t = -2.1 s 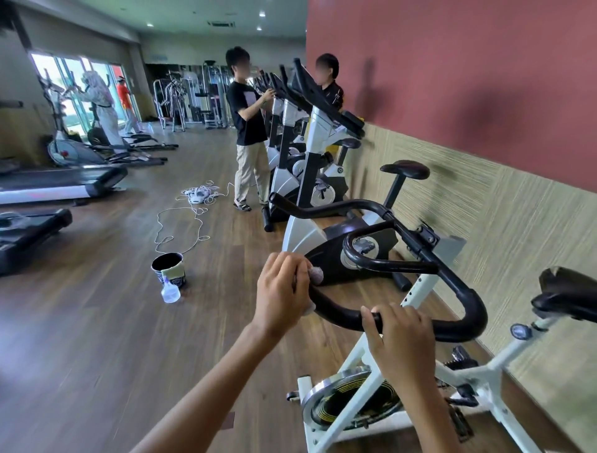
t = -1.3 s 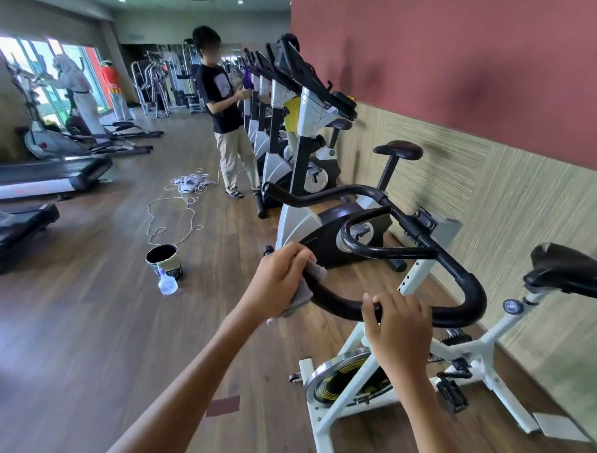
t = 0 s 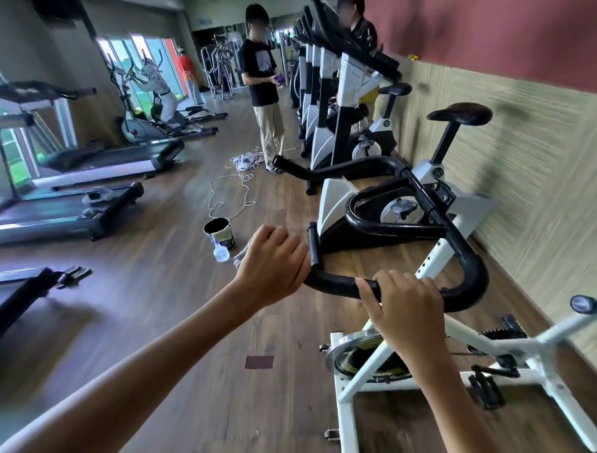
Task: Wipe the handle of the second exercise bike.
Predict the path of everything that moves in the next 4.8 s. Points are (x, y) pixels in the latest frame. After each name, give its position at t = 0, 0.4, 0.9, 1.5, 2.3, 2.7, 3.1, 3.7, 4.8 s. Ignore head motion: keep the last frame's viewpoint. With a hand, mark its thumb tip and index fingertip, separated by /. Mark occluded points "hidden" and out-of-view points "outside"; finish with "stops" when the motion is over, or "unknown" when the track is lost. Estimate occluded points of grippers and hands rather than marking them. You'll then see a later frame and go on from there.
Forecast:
gray cleaning cloth: (250, 258) (274, 233) (263, 246) (299, 284) (296, 285) (289, 266) (290, 270) (301, 274) (355, 292)
left hand: (306, 247)/(291, 255) (297, 245)/(290, 248) (292, 261)/(298, 244) (291, 290)/(255, 269) (291, 280)/(253, 282) (291, 272)/(241, 252) (293, 278)/(246, 255) (316, 292)/(319, 256) (367, 304)/(359, 276)
right hand: (363, 276)/(384, 294) (362, 275)/(379, 290) (364, 285)/(376, 288) (365, 298)/(381, 280) (371, 301)/(398, 279) (374, 306)/(397, 281) (372, 305)/(394, 280) (372, 306)/(394, 281) (419, 310)/(424, 283)

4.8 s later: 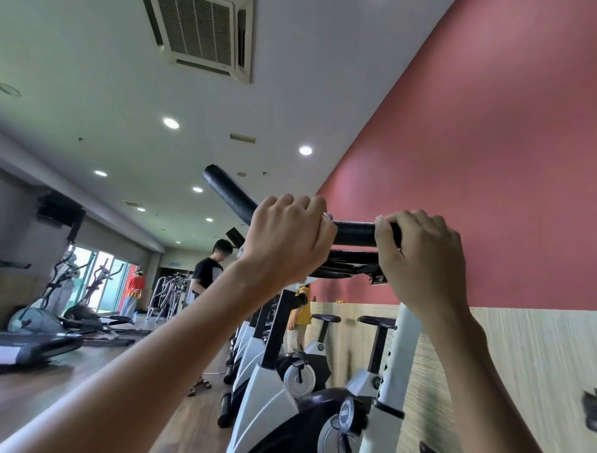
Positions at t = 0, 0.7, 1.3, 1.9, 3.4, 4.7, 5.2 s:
gray cleaning cloth: (312, 229) (319, 226) (364, 230) hidden (420, 239) (404, 234) (377, 239)
left hand: (329, 210)/(316, 224) (316, 217)/(314, 231) (393, 219)/(391, 235) (291, 217)/(297, 234) (332, 217)/(331, 239) (304, 206)/(309, 224) (315, 218)/(309, 231)
right hand: (388, 217)/(385, 230) (383, 230)/(386, 242) (432, 223)/(413, 233) (337, 212)/(351, 232) (411, 224)/(404, 231) (414, 209)/(408, 236) (387, 211)/(379, 236)

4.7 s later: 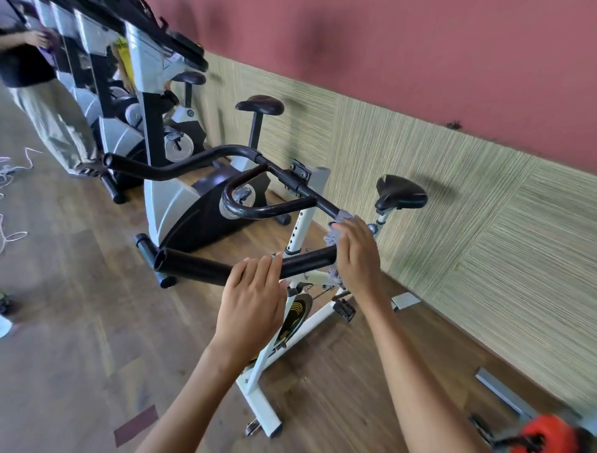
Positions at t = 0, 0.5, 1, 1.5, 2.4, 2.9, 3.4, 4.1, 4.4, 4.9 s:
gray cleaning cloth: (337, 245) (321, 259) (325, 261) (306, 260) (340, 257) (338, 255) (337, 253) (344, 246) (339, 237) (344, 249)
left hand: (279, 277)/(271, 256) (284, 271)/(273, 262) (273, 288)/(270, 264) (260, 291)/(261, 261) (266, 293)/(262, 262) (268, 293)/(263, 265) (268, 290)/(261, 264) (275, 283)/(264, 260) (279, 279)/(268, 261) (289, 277)/(280, 264)
right hand: (348, 231)/(336, 229) (332, 246)/(321, 247) (332, 264)/(335, 242) (308, 266)/(312, 242) (335, 265)/(359, 236) unknown

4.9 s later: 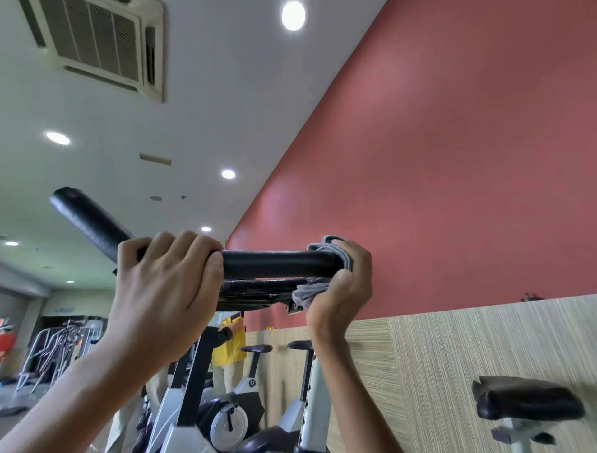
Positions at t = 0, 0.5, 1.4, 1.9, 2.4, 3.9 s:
gray cleaning cloth: (323, 271) (299, 264) (323, 272) (316, 267) (308, 261) (259, 269)
left hand: (207, 250)/(211, 264) (207, 252)/(215, 260) (223, 252)/(224, 263) (244, 252)/(242, 260) (242, 254)/(243, 257) (182, 267)/(184, 257)
right hand: (350, 256)/(328, 242) (310, 255)/(306, 240) (363, 244)/(330, 239) unknown

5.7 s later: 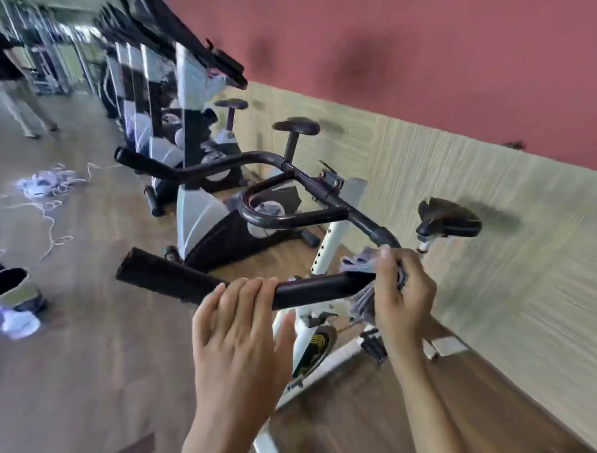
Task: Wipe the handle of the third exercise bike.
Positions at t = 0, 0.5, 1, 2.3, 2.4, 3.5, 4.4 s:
gray cleaning cloth: (369, 282) outside hidden hidden hidden hidden hidden
left hand: (285, 309)/(269, 286) (428, 396)/(417, 379) unknown
right hand: (388, 244)/(372, 262) (570, 427)/(505, 421) unknown

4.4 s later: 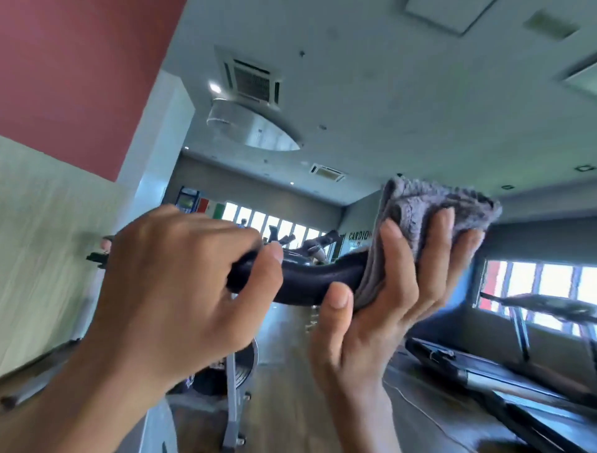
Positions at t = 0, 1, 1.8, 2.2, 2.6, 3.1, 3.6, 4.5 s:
gray cleaning cloth: (422, 227) (397, 255) (328, 250) (247, 290) (217, 314) (307, 324) (291, 311) (191, 229)
left hand: (265, 247)/(227, 294) (253, 239)/(246, 261) (201, 236)/(210, 261) (170, 235)/(212, 239) (166, 235)/(209, 235) (317, 271)/(299, 266) (294, 261)/(277, 278) (206, 232)/(202, 237)
right hand: (349, 276)/(379, 220) (380, 257)/(442, 221) (239, 286)/(289, 240) (209, 235)/(257, 253) (213, 246)/(265, 197) (380, 218)/(381, 257) (370, 241)/(389, 264) (344, 270)/(387, 277)

